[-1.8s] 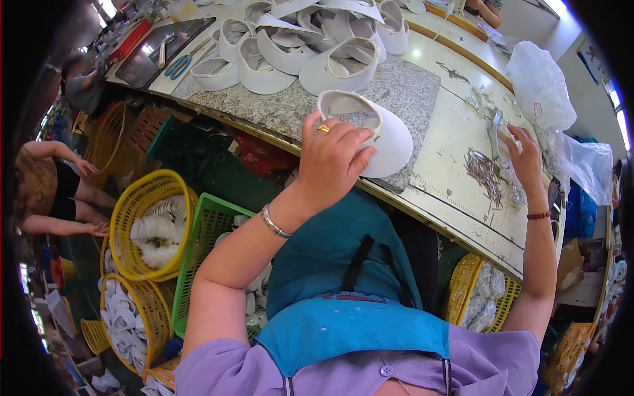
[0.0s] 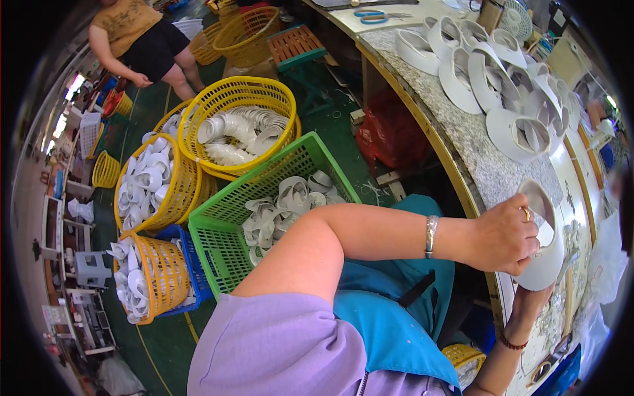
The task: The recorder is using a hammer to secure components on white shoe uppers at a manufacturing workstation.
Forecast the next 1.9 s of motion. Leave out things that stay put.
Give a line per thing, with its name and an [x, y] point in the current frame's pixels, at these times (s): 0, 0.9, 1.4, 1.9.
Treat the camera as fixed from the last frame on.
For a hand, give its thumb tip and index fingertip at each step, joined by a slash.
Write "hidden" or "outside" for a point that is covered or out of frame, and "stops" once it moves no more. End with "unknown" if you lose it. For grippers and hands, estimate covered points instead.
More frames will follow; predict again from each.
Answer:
white shoe upper: [540, 238] [522, 214] stops
left hand: [518, 257]/[519, 247] [498, 215]/[518, 206] [394, 274]/[403, 267] [395, 270]/[401, 265]
right hand: [542, 260]/[541, 253] [427, 298]/[435, 288] [428, 311]/[431, 306] [499, 367]/[505, 367]

